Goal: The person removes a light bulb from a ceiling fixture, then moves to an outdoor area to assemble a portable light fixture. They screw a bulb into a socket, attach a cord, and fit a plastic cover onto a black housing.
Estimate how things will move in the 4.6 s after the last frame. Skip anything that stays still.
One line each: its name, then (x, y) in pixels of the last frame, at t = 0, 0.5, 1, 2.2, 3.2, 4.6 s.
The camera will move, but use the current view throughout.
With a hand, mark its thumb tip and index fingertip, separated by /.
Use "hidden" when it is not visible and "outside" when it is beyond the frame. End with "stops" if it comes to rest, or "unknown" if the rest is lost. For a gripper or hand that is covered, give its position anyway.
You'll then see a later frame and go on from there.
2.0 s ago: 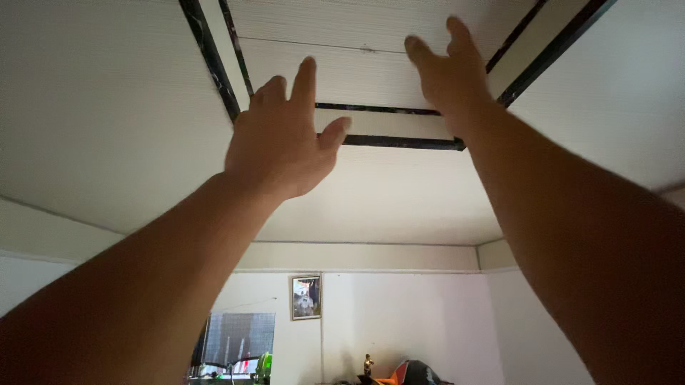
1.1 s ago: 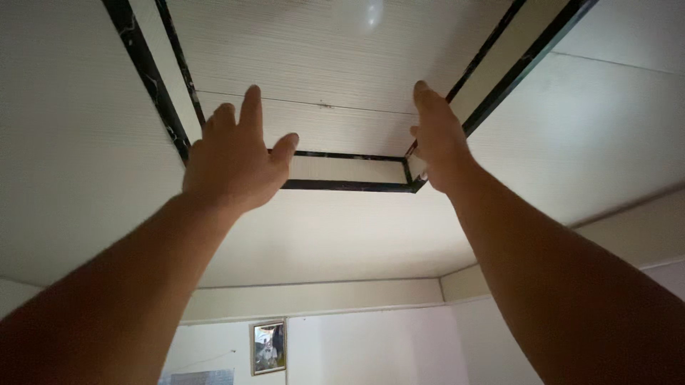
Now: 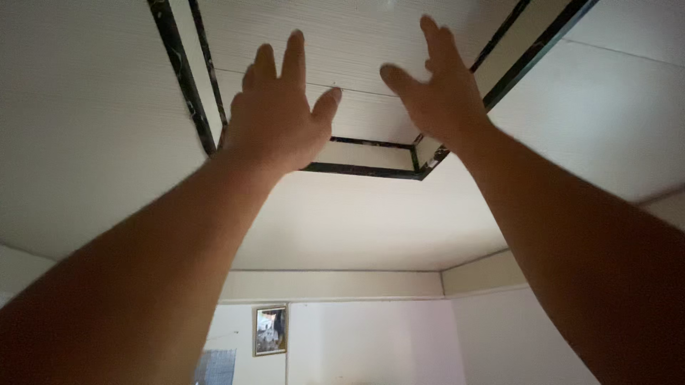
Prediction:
left hand: (334, 93)/(290, 27) (384, 72)/(344, 8) (418, 8)/outside (384, 11)/(371, 20) (390, 17)/(377, 23) outside/(368, 3)
right hand: (384, 76)/(430, 18) (427, 56)/outside (407, 56)/outside (426, 67)/outside (440, 85)/(473, 25) (455, 85)/(494, 26)

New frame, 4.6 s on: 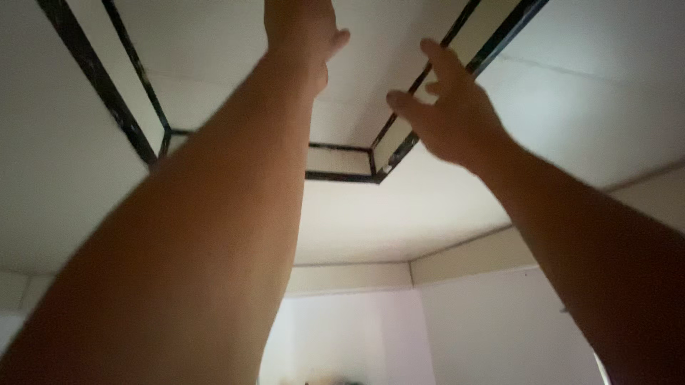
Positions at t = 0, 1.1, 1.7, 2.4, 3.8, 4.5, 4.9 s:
white light bulb: hidden hidden hidden hidden (311, 48) (361, 219) outside
left hand: outside/(306, 8) outside/(301, 16) (327, 13)/(307, 2) outside/(316, 1) (294, 22)/(277, 23) (375, 251)/(343, 200) outside/(297, 371)
right hand: (390, 103)/(429, 43) (417, 105)/(453, 53) (392, 93)/(430, 30) (423, 104)/(460, 40) (421, 122)/(455, 70) (373, 184)/(360, 185) outside/(340, 366)

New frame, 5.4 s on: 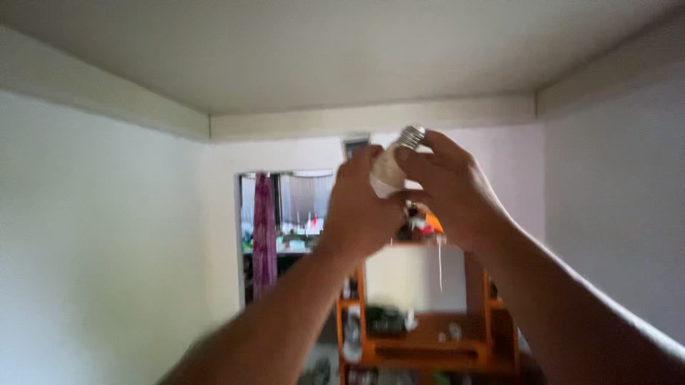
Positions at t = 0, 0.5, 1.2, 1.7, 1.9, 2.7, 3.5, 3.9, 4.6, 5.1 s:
white light bulb: (393, 167) outside hidden hidden hidden outside outside outside outside outside
left hand: (403, 191)/(385, 147) outside unknown
right hand: (401, 150)/(398, 144) outside unknown

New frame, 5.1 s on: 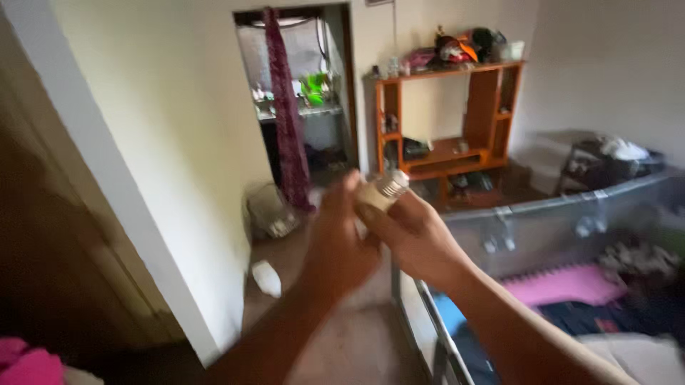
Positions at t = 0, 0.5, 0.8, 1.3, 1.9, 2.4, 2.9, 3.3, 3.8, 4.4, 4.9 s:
white light bulb: (375, 196) (451, 197) (680, 305) hidden hidden hidden hidden hidden hidden hidden hidden
left hand: (378, 220)/(359, 170) (441, 220)/(434, 165) (663, 354)/(641, 261) unknown
right hand: (367, 213)/(359, 200) (436, 214)/(429, 200) (669, 335)/(644, 298) unknown

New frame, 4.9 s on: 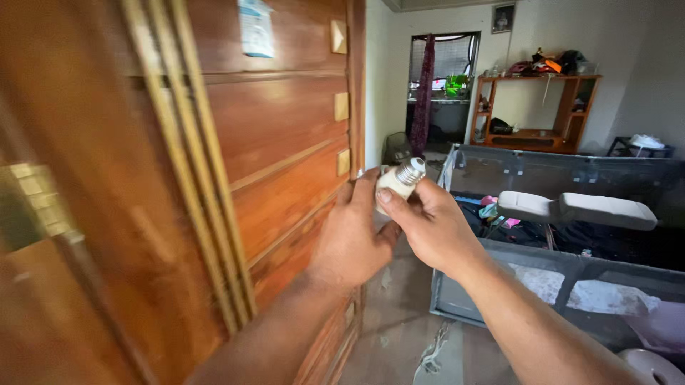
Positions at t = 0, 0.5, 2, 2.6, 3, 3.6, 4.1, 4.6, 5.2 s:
white light bulb: (395, 184) (156, 304) hidden hidden hidden hidden hidden hidden hidden
left hand: (392, 225)/(371, 168) outside/(114, 277) unknown
right hand: (386, 197)/(382, 189) (126, 329)/(153, 290) unknown

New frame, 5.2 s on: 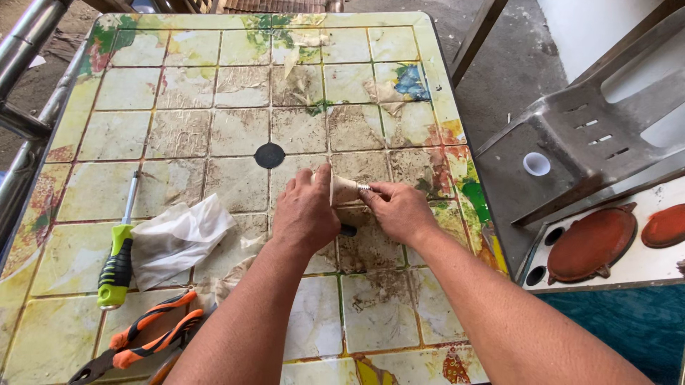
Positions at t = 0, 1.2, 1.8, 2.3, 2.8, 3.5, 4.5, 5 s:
right hand: (362, 195)/(367, 188) outside outside outside outside outside outside outside

